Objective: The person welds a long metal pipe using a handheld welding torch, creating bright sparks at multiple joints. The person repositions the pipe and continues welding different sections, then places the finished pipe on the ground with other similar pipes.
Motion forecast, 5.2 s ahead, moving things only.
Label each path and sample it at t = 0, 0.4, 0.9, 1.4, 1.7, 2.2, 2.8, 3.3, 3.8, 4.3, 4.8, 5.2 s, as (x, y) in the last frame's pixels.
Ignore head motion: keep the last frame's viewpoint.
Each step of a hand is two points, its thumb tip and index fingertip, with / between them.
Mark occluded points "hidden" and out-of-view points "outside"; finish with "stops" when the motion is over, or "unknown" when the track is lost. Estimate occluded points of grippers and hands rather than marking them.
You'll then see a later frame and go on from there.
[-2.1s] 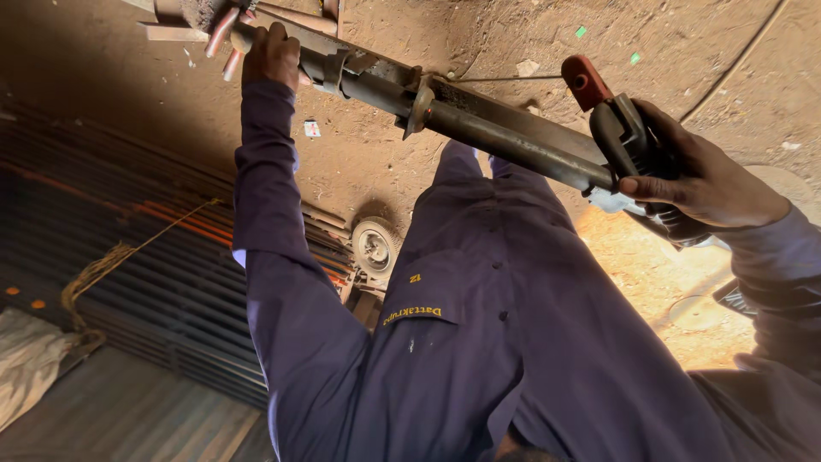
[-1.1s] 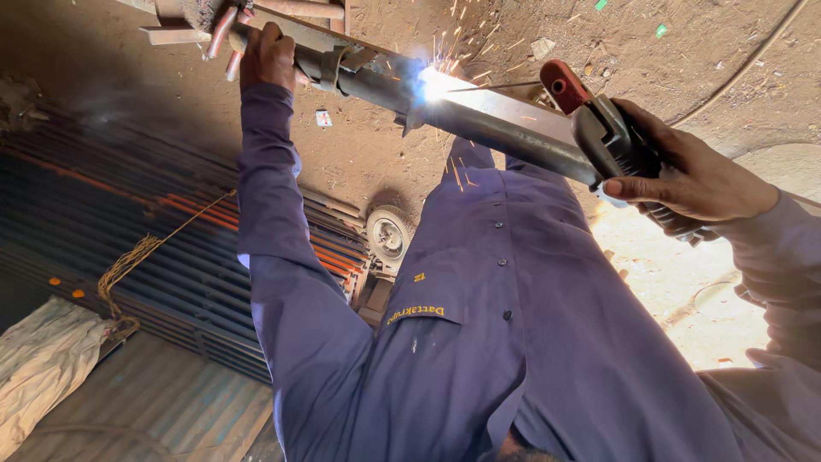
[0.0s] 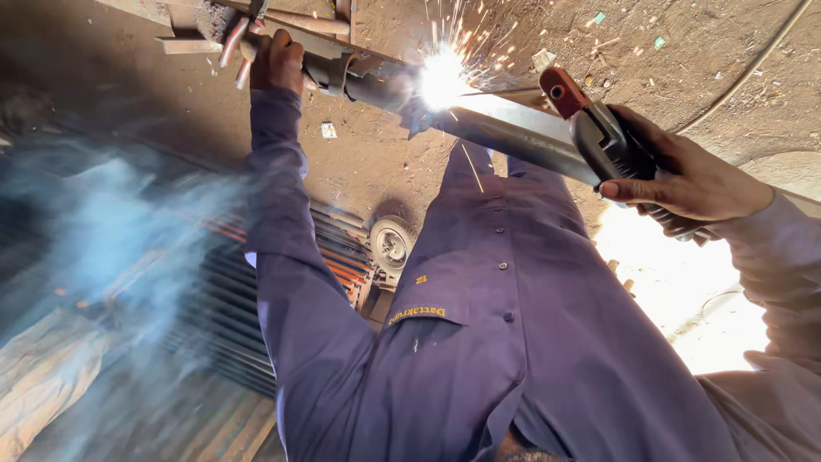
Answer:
welding electrode holder with red tip: (600, 139) (621, 179) (552, 285) (570, 354) (628, 381) (645, 410) (649, 407) (696, 383) (647, 327) (519, 305) (500, 299) (472, 287)
long steel pipe with collars: (513, 132) (561, 149) (569, 177) (531, 163) (724, 267) stops
small steel pin: hidden hidden hidden hidden hidden hidden hidden hidden (432, 215) (375, 119) (371, 113) (367, 113)
left hand: (299, 64)/(299, 59) (301, 47)/(302, 47) (362, 109)/(349, 63) (327, 101)/(307, 54) (491, 213)/(501, 205) (690, 249)/(695, 245) (733, 255)/(749, 234) (582, 246)/(586, 240) (440, 196)/(438, 195) (377, 105)/(373, 101) (375, 100)/(373, 95) (377, 99)/(362, 94)
right hand: (601, 195)/(600, 114) (584, 241)/(649, 156) (505, 310)/(581, 283) (523, 351)/(596, 364) (583, 370)/(649, 390) (606, 397)/(657, 420) (615, 394)/(661, 415) (643, 384)/(720, 392) (597, 338)/(678, 320) (475, 308)/(548, 309) (461, 297)/(527, 305) (436, 291)/(498, 295)

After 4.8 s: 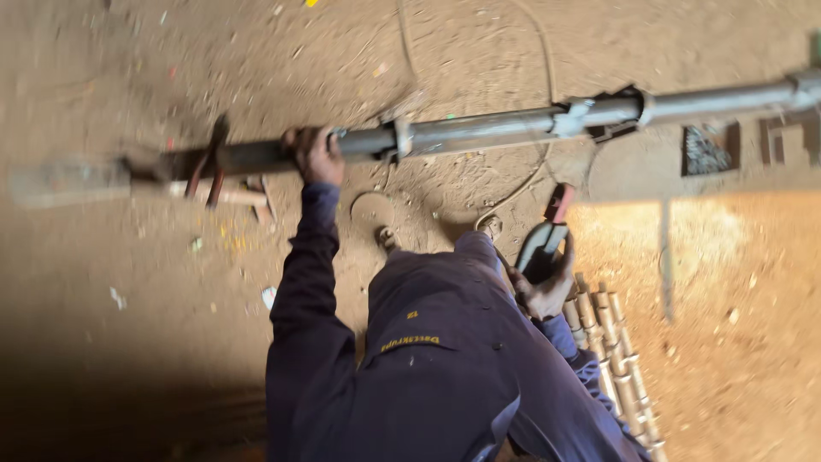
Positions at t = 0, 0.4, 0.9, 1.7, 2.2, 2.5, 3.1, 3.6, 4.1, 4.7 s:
welding electrode holder with red tip: (545, 241) (515, 245) (511, 237) (479, 234) (447, 221) (442, 219) (441, 216) (445, 216) (437, 222) (430, 219)
left hand: (335, 134)/(333, 127) (336, 135)/(322, 133) (337, 133)/(318, 129) (369, 242)/(345, 224) (369, 298)/(345, 293) (363, 273)/(344, 269) (363, 289)/(345, 287) (364, 282)/(345, 280) (369, 285)/(351, 284) (372, 290)/(353, 289)
right hand: (510, 268)/(571, 230) (483, 278)/(543, 235) (480, 274)/(536, 226) (475, 283)/(492, 213) (452, 270)/(458, 201) (446, 266)/(453, 198) (441, 262)/(451, 194) (444, 262)/(459, 197) (436, 268)/(449, 204) (429, 264)/(438, 199)

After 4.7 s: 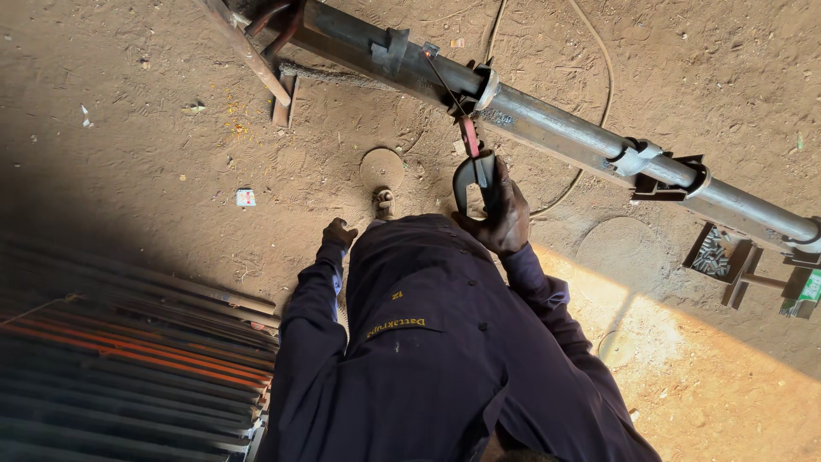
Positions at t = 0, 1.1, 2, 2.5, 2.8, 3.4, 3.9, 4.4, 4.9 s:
welding electrode holder with red tip: (478, 171) (473, 174) (475, 176) (482, 173) (485, 172) (488, 171) (491, 172) (496, 167) (511, 180)
left hand: (364, 225)/(345, 215) (363, 226)/(344, 216) (364, 228)/(345, 217) (372, 230)/(352, 221) (382, 235)/(362, 228) (383, 236)/(363, 229) (382, 238)/(362, 230) (382, 238)/(362, 229) (379, 210)/(363, 203)
right hand: (452, 214)/(499, 154) (449, 216)/(497, 158) (451, 216)/(498, 159) (459, 215)/(505, 159) (465, 215)/(513, 160) (467, 214)/(513, 155) (464, 213)/(509, 156) (469, 209)/(511, 152) (480, 221)/(532, 167)

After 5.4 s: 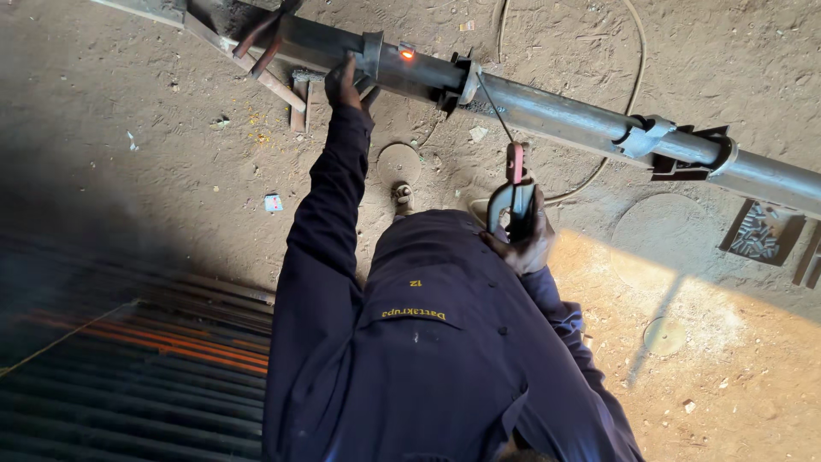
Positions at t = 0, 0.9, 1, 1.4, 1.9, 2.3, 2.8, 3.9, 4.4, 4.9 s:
welding electrode holder with red tip: (513, 199) (541, 216) (534, 220) (536, 253) (681, 333) (684, 352) (746, 357) outside outside outside
red-handled pliers: (271, 31) (271, 31) (267, 23) (261, 21) (438, 195) (713, 334) (761, 329) outside outside outside
left hand: (351, 49)/(352, 54) (313, 73)/(270, 44) (284, 70)/(255, 37) (266, 53)/(260, 22) (428, 205)/(428, 196) (622, 321)/(631, 313) (662, 301)/(666, 294) (776, 229)/(786, 224) (768, 234)/(781, 225) (789, 243)/(798, 238)
right hand: (483, 234)/(541, 185) (503, 244)/(567, 202) (498, 249)/(563, 212) (496, 277)/(566, 243) (637, 330)/(639, 309) (637, 349)/(639, 337) (694, 344)/(696, 328) outside outside outside

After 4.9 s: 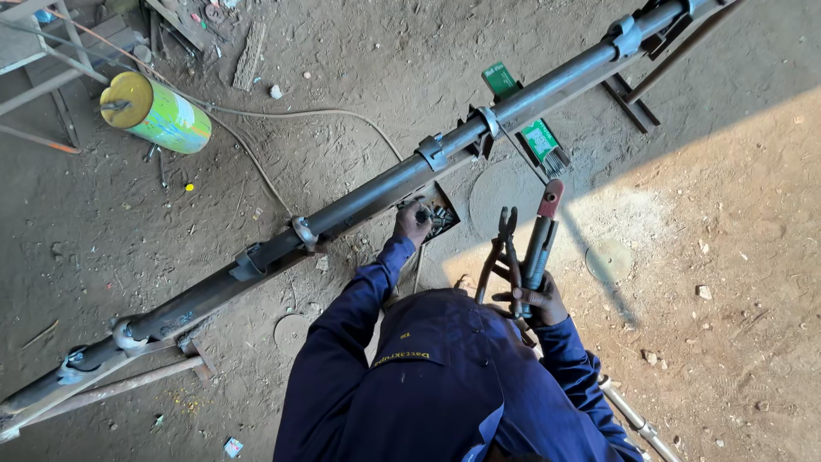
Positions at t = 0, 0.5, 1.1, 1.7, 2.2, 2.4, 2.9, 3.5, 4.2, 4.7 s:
welding electrode holder with red tip: (539, 244) (515, 241) (501, 250) (498, 248) (495, 246) (492, 242) (514, 234) (455, 243) (302, 300) (209, 329)
red-handled pliers: (503, 252) (476, 255) (464, 263) (461, 263) (457, 261) (455, 257) (480, 251) (436, 259) (195, 415) (101, 445)
small steel pin: (422, 216) (435, 196) (453, 208) (455, 219) (453, 222) (454, 220) (480, 211) (324, 303) (177, 391) (90, 416)
left hand: (432, 214)/(430, 208) (442, 206)/(443, 189) (454, 214)/(451, 181) (456, 222)/(455, 187) (451, 223)/(453, 183) (450, 220)/(454, 186) (461, 232)/(452, 204) (483, 307)/(434, 254) (259, 414)/(194, 421) (161, 460)/outside
right hand: (515, 294)/(512, 265) (497, 301)/(494, 272) (487, 315)/(476, 280) (487, 314)/(479, 283) (485, 310)/(475, 278) (483, 304)/(478, 276) (497, 292)/(493, 267) (459, 297)/(455, 284) (309, 335)/(308, 324) (215, 354)/(226, 337)

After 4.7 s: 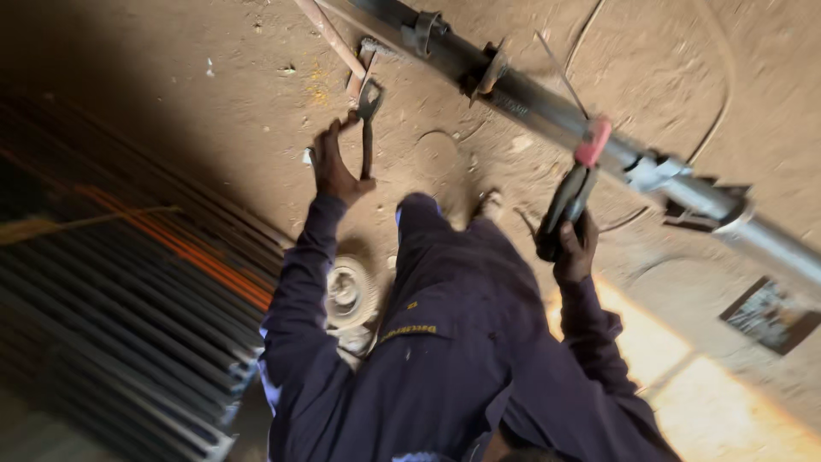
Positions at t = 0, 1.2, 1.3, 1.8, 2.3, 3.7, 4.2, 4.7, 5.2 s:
welding electrode holder with red tip: (573, 190) (387, 151) (384, 146) (377, 131) (376, 127) (375, 127) (375, 124) (369, 111) (370, 108)
red-handled pliers: (363, 122) outside outside outside outside outside outside outside outside
small steel pin: (373, 85) (380, 14) (379, 14) (377, 13) (378, 15) (378, 14) hidden hidden hidden
left hand: (369, 180)/(331, 124) (283, 3)/outside outside outside (284, 0)/outside outside (292, 4)/outside outside outside
right hand: (565, 225)/(558, 203) (340, 177)/(397, 165) (338, 172)/(396, 163) (332, 159)/(388, 146) (331, 155)/(388, 142) (332, 155)/(391, 145) (334, 149)/(389, 137) (329, 138)/(386, 125) (330, 135)/(386, 126)

